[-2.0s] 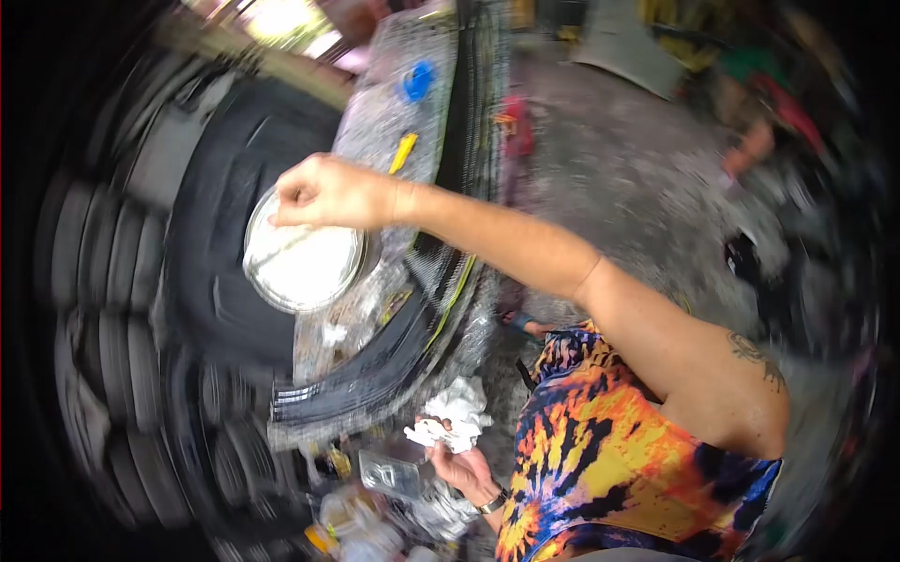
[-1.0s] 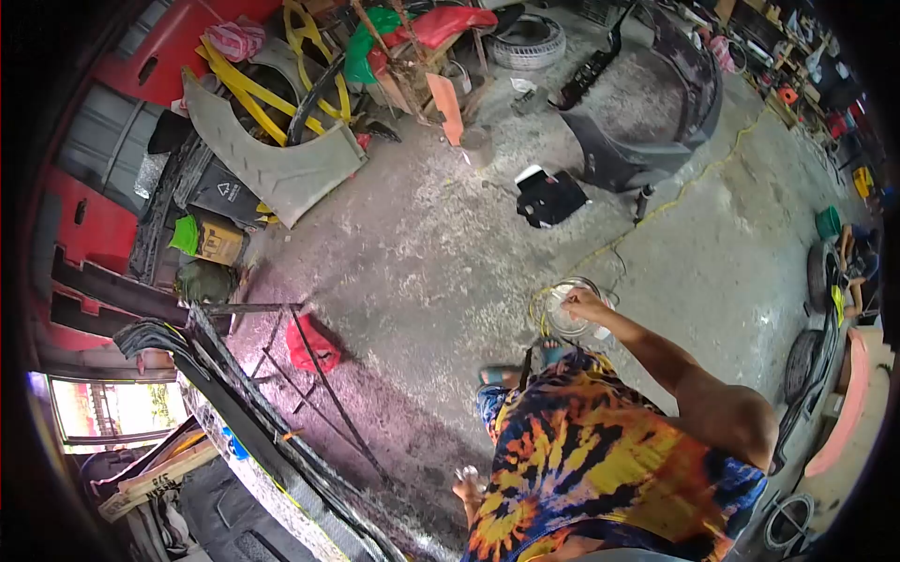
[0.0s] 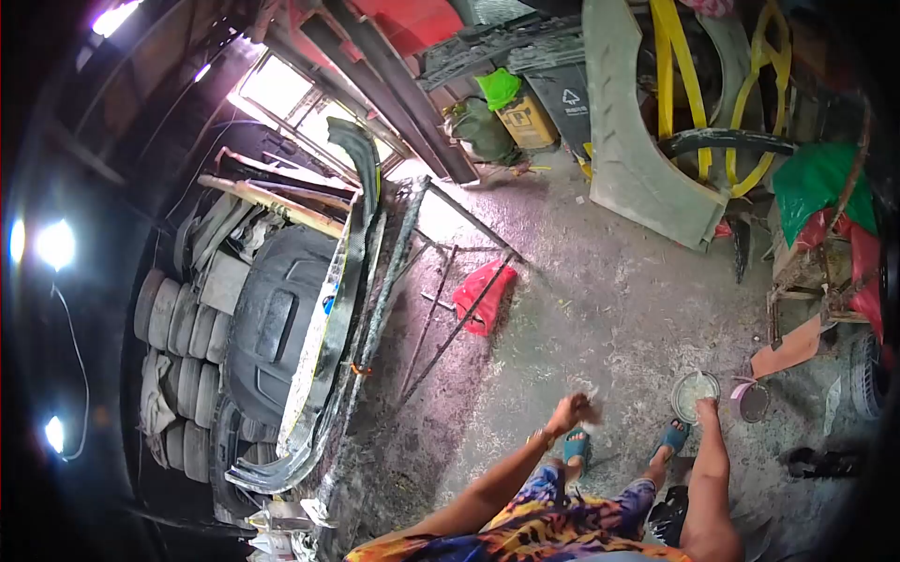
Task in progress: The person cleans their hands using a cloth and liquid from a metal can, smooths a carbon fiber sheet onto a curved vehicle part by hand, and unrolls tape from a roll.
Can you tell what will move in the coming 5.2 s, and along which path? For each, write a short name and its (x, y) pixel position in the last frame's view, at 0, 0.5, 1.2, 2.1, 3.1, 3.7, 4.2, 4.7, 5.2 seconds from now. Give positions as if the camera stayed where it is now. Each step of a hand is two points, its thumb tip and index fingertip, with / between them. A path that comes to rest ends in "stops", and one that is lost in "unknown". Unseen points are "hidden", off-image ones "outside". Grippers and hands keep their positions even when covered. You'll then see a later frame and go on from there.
round metal paint tin: (695, 396) (707, 413) hidden hidden hidden hidden hidden hidden hidden
small white wiping cloth: (585, 403) (610, 458) (606, 428) (349, 545) (276, 547) (270, 525) (269, 537) (279, 538) (291, 536)
rectangular metal solvent can: (269, 535) (269, 535) (269, 535) (269, 535) (269, 535) (261, 514) (255, 518) (252, 530) (252, 535)
left hand: (591, 409)/(588, 405) (615, 457)/(609, 456) (592, 442)/(597, 436) (362, 553)/(364, 545) (272, 551)/(275, 547) (268, 524)/(272, 521) (265, 538)/(268, 535) (278, 539)/(280, 534) (286, 536)/(294, 532)
right hand: (696, 401)/(695, 404) (707, 424)/(707, 428) (613, 433)/(608, 434) (327, 543)/(339, 544) (276, 539)/(277, 535) (278, 531)/(274, 508) (272, 527)/(259, 504) (263, 534)/(248, 514) (263, 537)/(252, 522)

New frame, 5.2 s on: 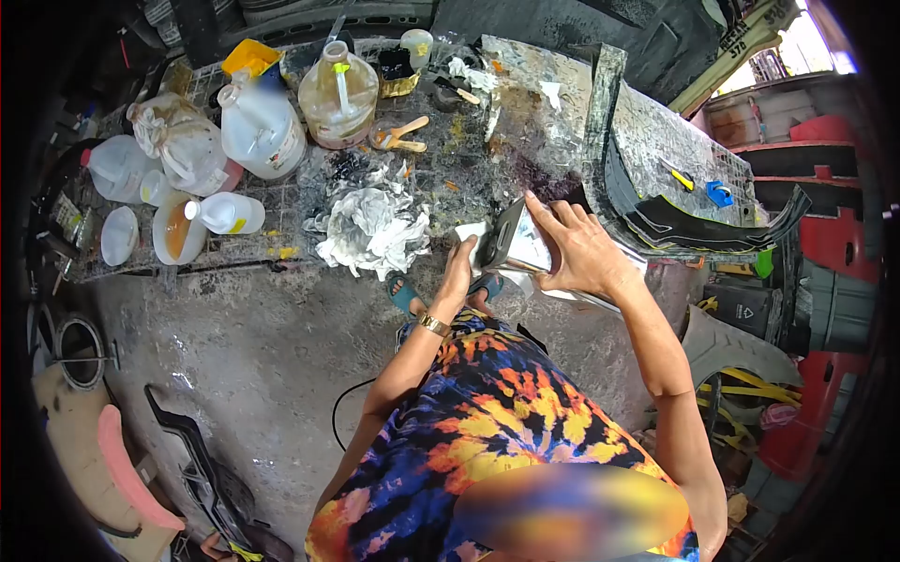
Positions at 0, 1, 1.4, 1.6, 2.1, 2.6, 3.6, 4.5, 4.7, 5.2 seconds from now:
small white wiping cloth: (471, 240) (418, 168) (427, 202) (423, 195) (518, 225) (513, 218) (513, 217) (563, 267) (618, 276) (605, 321)
rectangular metal solvent can: (532, 246) (497, 174) (477, 161) (471, 160) (468, 171) stops
left hand: (469, 236)/(479, 236) (426, 170)/(431, 160) (434, 188)/(430, 209) (423, 192)/(432, 192) (526, 236)/(526, 217) (507, 197)/(510, 206) (487, 210)/(518, 195) (560, 277)/(568, 247) (552, 305)/(588, 280) (614, 363)/(626, 327)
right hand: (547, 278)/(533, 193) (519, 202)/(573, 135) (478, 212)/(544, 168) (482, 215)/(542, 172) (516, 231)/(522, 210) (545, 205)/(537, 226) (525, 238)/(525, 207) (570, 258)/(564, 243) (624, 273)/(611, 267) (622, 304)/(603, 307)

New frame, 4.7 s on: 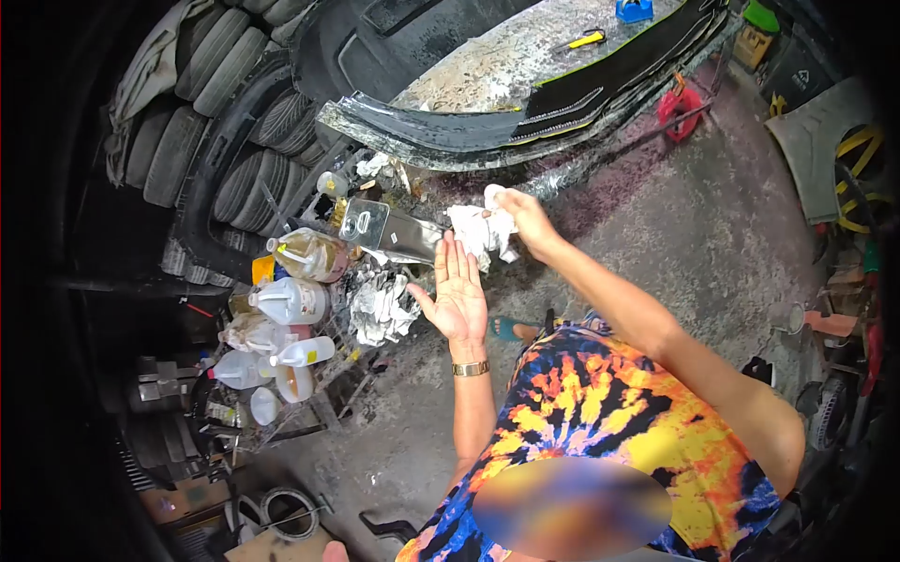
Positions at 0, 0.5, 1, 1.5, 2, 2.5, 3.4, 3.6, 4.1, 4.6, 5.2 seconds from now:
small white wiping cloth: (496, 201) (549, 240) (566, 239) (532, 238) (536, 242) (536, 253) (532, 242) (501, 255) (366, 229) (411, 252) (388, 277)
left hand: (402, 284)/(441, 239) (494, 285)/(521, 237) (516, 275)/(550, 238) (536, 250)/(506, 226) (533, 232)/(522, 213) (515, 235)/(525, 228) (538, 242)/(530, 230) (494, 238)/(510, 238) (391, 215)/(354, 220) (457, 279)/(409, 228) (591, 186)/(656, 195)
right hand: (494, 195)/(484, 202) (543, 213)/(529, 232) (557, 223)/(549, 234) (539, 238)/(529, 223) (545, 226)/(511, 224) (541, 269)/(519, 258) (562, 295)/(536, 259) (564, 312)/(538, 308) (581, 283)/(573, 274) (620, 301)/(614, 286) (699, 253)/(686, 236)

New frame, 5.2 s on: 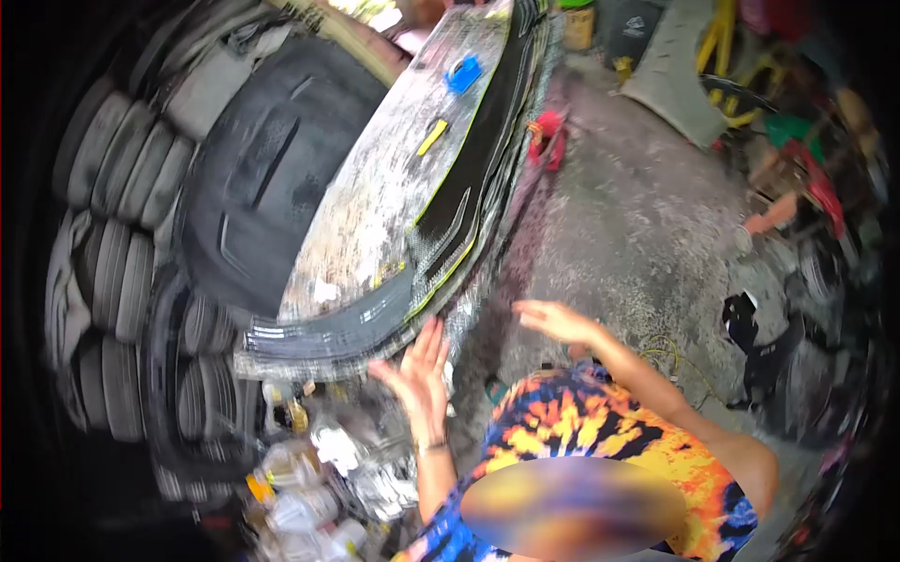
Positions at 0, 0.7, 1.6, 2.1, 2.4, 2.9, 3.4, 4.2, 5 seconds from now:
left hand: (368, 362)/(419, 333) (594, 160)/(613, 149) (609, 133)/(619, 145) (607, 123)/(609, 134) (591, 179)/(597, 191) (571, 170)/(581, 186) (534, 127)/(548, 145) (544, 180)/(547, 195) (586, 146)/(586, 159)
right hand: (520, 321)/(513, 307) (610, 174)/(594, 140) (689, 206)/(687, 213) (645, 122)/(647, 131) (632, 109)/(636, 118) (644, 125)/(648, 133) (586, 92)/(587, 102) (599, 143)/(605, 149) (624, 117)/(625, 121)

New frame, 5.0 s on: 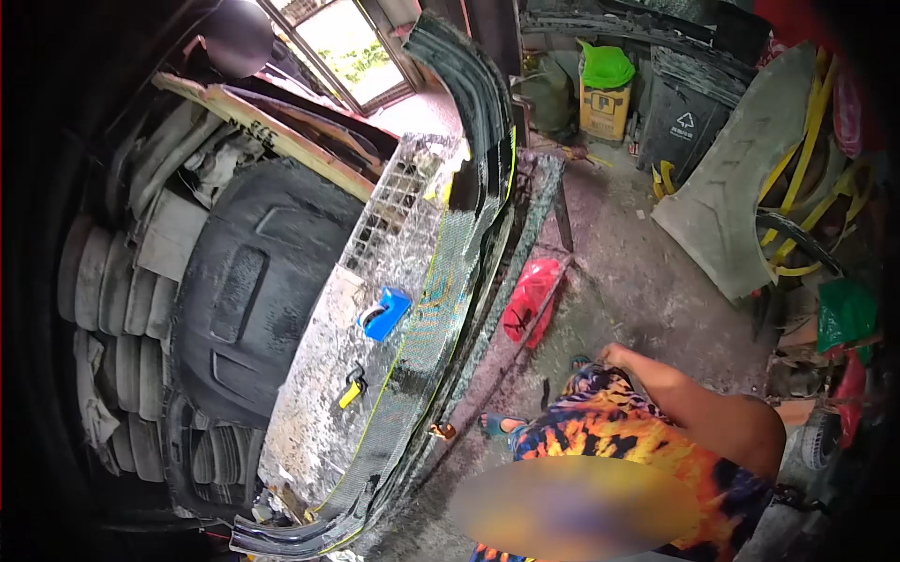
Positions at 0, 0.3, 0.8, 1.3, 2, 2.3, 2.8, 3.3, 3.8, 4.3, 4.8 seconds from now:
yellow-edged carbon fiber sheet: (427, 337) (427, 337) (427, 337) (427, 337) (431, 262) (431, 246) (432, 198) (432, 198) (431, 210) (417, 239) (426, 266)
left hand: (504, 452)/(504, 456) (514, 446)/(513, 452) (522, 445)/(521, 452) (506, 367)/(500, 381) (463, 171)/(426, 154) (464, 183)/(424, 151) (433, 147)/(398, 141) (481, 193)/(468, 193) (499, 192)/(472, 191) (487, 215)/(466, 211) (444, 250)/(436, 245)
right hand: (594, 363)/(596, 364) (607, 361)/(607, 363) (616, 359)/(613, 363) (612, 341)/(614, 341) (629, 230)/(627, 233) (633, 206)/(632, 209) (638, 217)/(638, 220) (589, 171)/(587, 177) (489, 183)/(477, 182) (491, 182)/(482, 182) (479, 245)/(468, 241)

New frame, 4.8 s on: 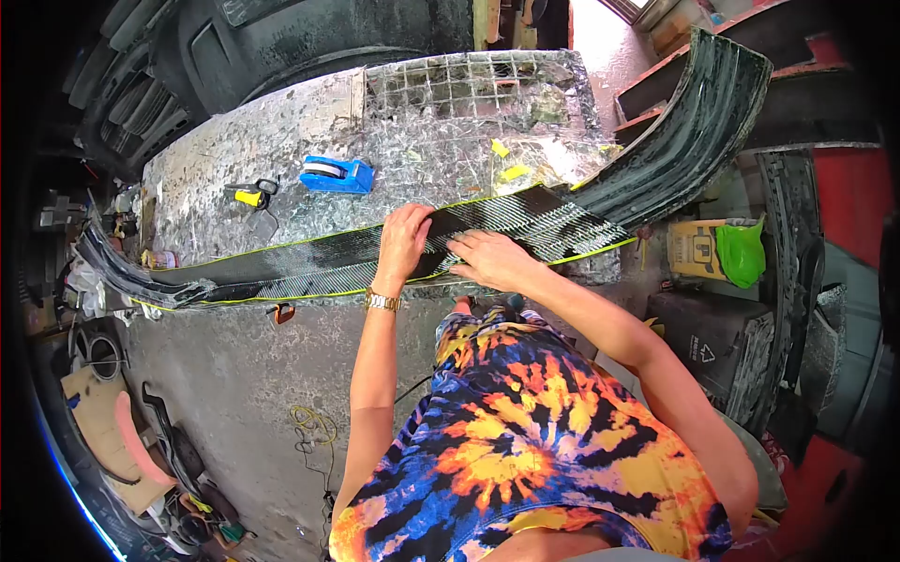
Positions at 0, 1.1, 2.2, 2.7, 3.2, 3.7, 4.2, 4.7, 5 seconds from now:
yellow-edged carbon fiber sheet: (380, 256) (417, 250) (456, 253) (440, 252) (446, 250) (444, 243) (439, 235) (422, 232) (439, 225)
left hand: (430, 223)/(430, 210) (508, 261)/(507, 243) (556, 265)/(560, 225) (561, 266)/(564, 223) (587, 260)/(594, 213) (588, 259)/(601, 227) (588, 263)/(596, 234) stops
right hand: (455, 269)/(455, 247) (555, 250)/(554, 223) (612, 207)/(604, 182) (585, 236)/(581, 216) (652, 197)/(642, 193) (622, 212)/(615, 220) (654, 200)/(643, 211) (625, 208)/(618, 221) (655, 199)/(648, 207)

